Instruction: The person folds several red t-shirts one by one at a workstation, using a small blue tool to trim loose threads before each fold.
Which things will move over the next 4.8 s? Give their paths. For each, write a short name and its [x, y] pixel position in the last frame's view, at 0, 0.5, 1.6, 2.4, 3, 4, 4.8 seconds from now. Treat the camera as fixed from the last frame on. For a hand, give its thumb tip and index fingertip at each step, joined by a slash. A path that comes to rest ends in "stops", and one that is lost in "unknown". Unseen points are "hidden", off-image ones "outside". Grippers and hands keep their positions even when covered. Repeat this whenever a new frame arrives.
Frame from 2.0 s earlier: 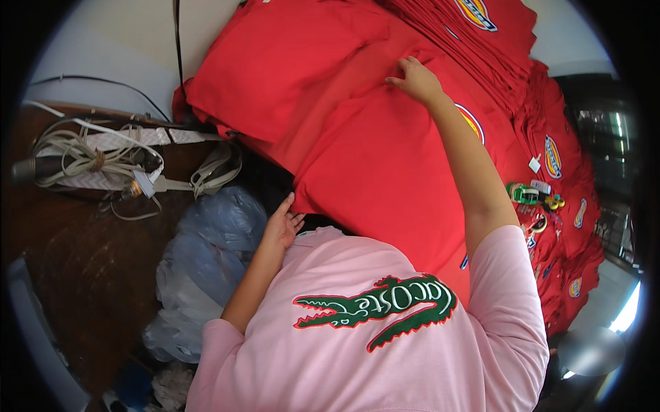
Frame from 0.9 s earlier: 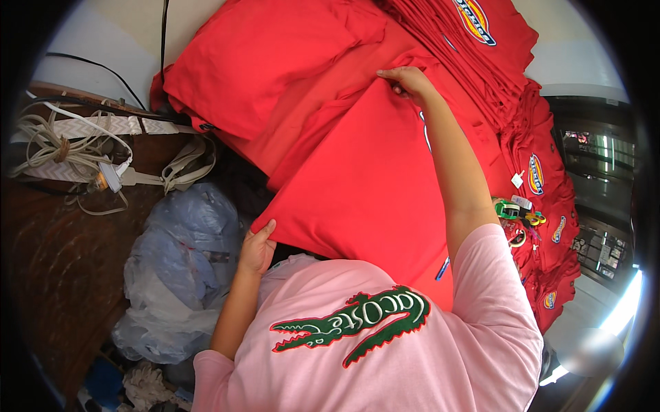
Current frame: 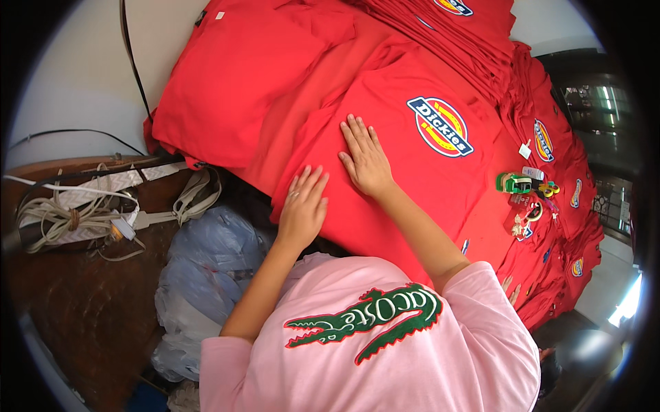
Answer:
red tank top with Dickies logo: [397, 170] [399, 160] [402, 157] [399, 169] [384, 191] [390, 173] [402, 172]
left hand: [323, 200]/[321, 175] [336, 196]/[330, 161] [357, 89]/[360, 67] [283, 163]/[272, 157] [246, 186]/[244, 191] [272, 194]/[265, 194] [414, 76]/[406, 83]
right hand: [343, 152]/[347, 122] [357, 97]/[362, 73] [437, 213]/[457, 203] [424, 260]/[426, 265] [403, 282]/[412, 281] [411, 273]/[409, 282] [480, 145]/[473, 147]

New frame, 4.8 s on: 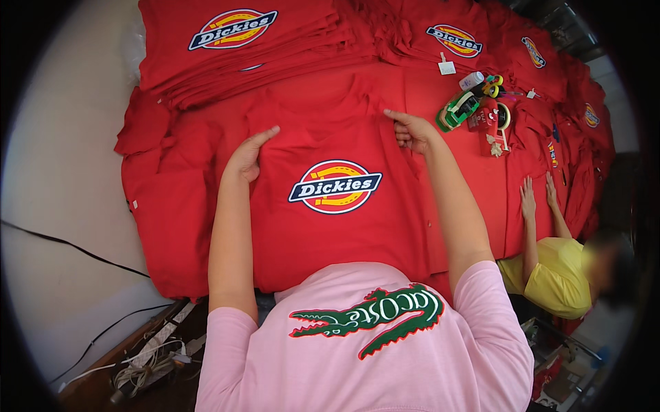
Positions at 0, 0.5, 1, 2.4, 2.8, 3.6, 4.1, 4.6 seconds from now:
red tank top with Dickies logo: [335, 201] [330, 199] [332, 186] [333, 205] [331, 209] [333, 202] [333, 204] [332, 210]
left hand: [274, 126]/[281, 130] [236, 101]/[248, 99] [209, 89]/[252, 85] [251, 262]/[249, 262] [244, 235]/[248, 232] [240, 202]/[239, 200] [248, 241]/[254, 247] [251, 263]/[255, 263]
right hand: [388, 112]/[387, 117] [395, 101]/[400, 107] [408, 70]/[404, 69] [433, 236]/[433, 236] [430, 219]/[423, 221] [430, 190]/[428, 190] [432, 208]/[429, 212] [431, 205]/[431, 206]

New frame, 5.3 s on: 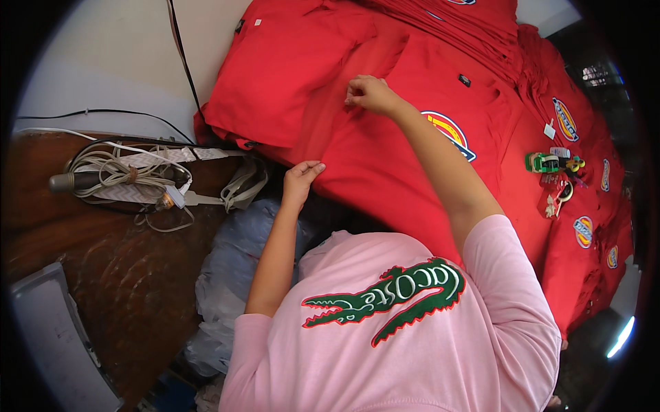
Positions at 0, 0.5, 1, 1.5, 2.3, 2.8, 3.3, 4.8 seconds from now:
red tank top with Dickies logo: [410, 157] [412, 153] [407, 152] [408, 142] [406, 145] [404, 144] [407, 148] [415, 148]
left hand: [322, 166]/[321, 163] [323, 166]/[323, 167] [323, 169]/[323, 174] [342, 138]/[336, 146] [342, 142]/[336, 144] [334, 137]/[339, 143] [347, 147]/[342, 153] [309, 188]/[306, 186]
right hand: [348, 103]/[350, 99] [354, 111]/[351, 106] [352, 103]/[354, 103] [355, 100]/[353, 99] [351, 99]/[360, 103] [348, 95]/[356, 99] [359, 93]/[365, 95] [406, 199]/[419, 171]

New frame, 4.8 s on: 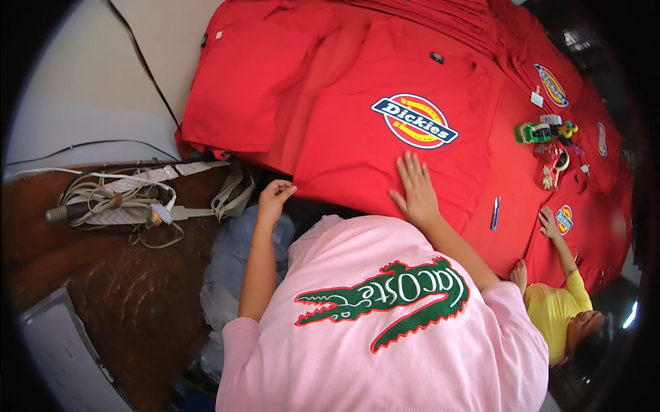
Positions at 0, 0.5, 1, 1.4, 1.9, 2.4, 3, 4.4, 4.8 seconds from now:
red tank top with Dickies logo: [397, 134] [398, 133] [397, 145] [403, 136] [403, 141] [430, 139] [536, 53] hidden [566, 69]
left hand: [295, 187]/[293, 185] [288, 179]/[284, 176] [275, 175]/[275, 176] [307, 149]/[304, 154] [292, 152]/[299, 154] [296, 71]/[305, 79] unknown
right hand: [393, 188]/[403, 157] [451, 252]/[457, 250] [447, 258]/[446, 265] [469, 208]/[467, 212] [475, 215]/[468, 211] [536, 187]/[530, 183] unknown

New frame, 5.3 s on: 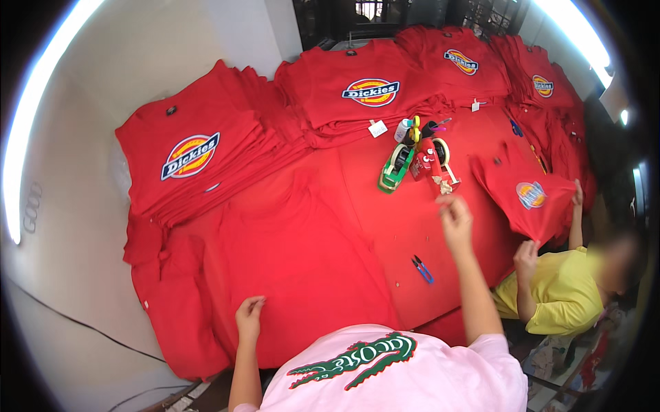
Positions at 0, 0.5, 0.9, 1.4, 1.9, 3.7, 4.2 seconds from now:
red tank top, plain side showing: [299, 268] [309, 271] [314, 270] [315, 260] [313, 270] [298, 267] [294, 266]
small blue thread snips: [423, 270] [423, 270] [423, 270] [426, 247] [344, 208] [297, 310] [287, 326]
left hand: [262, 302]/[263, 299] [243, 319]/[234, 316] [236, 327]/[234, 324] [237, 277]/[236, 270] [234, 246]/[236, 242] [282, 327]/[275, 314] [279, 331]/[269, 316]
right hand: [443, 210]/[438, 202] [379, 270]/[386, 258] [403, 280]/[407, 265] [425, 247]/[428, 241] [336, 213]/[342, 210] [302, 315]/[299, 302] [298, 330]/[293, 318]

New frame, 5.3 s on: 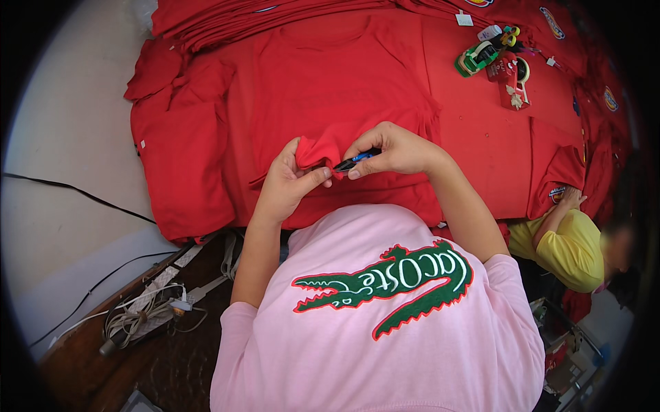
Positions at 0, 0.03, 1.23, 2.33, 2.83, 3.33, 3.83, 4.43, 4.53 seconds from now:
red tank top, plain side showing: [345, 113] [346, 113] [347, 110] [352, 141] [345, 136] [349, 154] [354, 156] [350, 105] [352, 105]
small blue thread snips: [357, 160] [357, 160] [352, 146] [480, 161] [480, 170] stops
left hand: [328, 170]/[323, 147] [328, 170]/[324, 147] [315, 146]/[317, 147] [260, 171]/[255, 160] [267, 180]/[260, 180] [320, 216]/[320, 207] [283, 198]/[287, 194] [191, 36]/[197, 32] [216, 63]/[217, 56]
right hand: [355, 179]/[347, 170] [354, 178]/[347, 170] [342, 159]/[339, 149] [473, 156]/[482, 154] [430, 162]/[437, 156] [396, 196]/[392, 178] [457, 168]/[453, 165] [505, 51]/[503, 42] [473, 61]/[474, 50]

